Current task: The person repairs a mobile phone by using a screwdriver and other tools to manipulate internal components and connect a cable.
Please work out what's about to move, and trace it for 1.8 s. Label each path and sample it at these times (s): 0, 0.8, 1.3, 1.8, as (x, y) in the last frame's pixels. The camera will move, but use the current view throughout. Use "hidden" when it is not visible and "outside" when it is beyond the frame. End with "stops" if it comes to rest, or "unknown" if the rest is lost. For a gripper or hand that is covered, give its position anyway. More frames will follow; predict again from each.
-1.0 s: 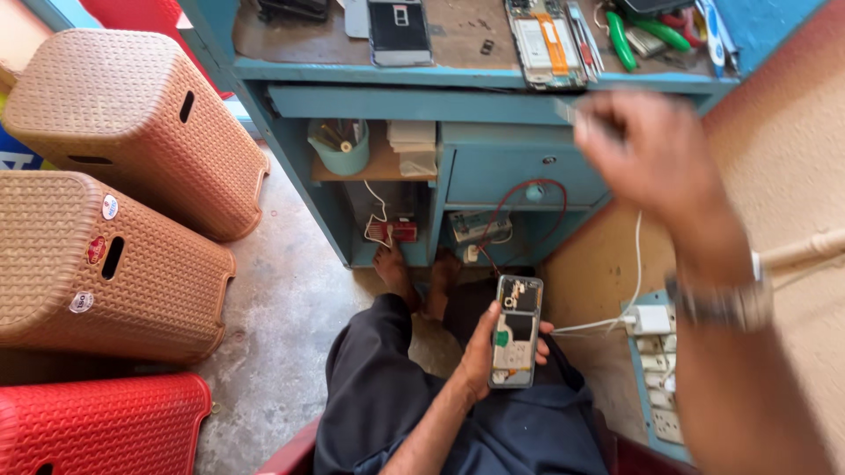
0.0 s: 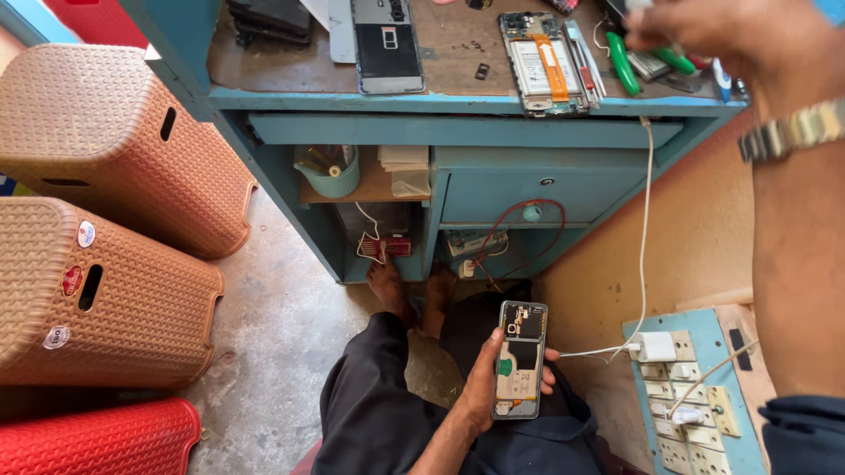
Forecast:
black smartphone: (621, 9) outside hidden hidden

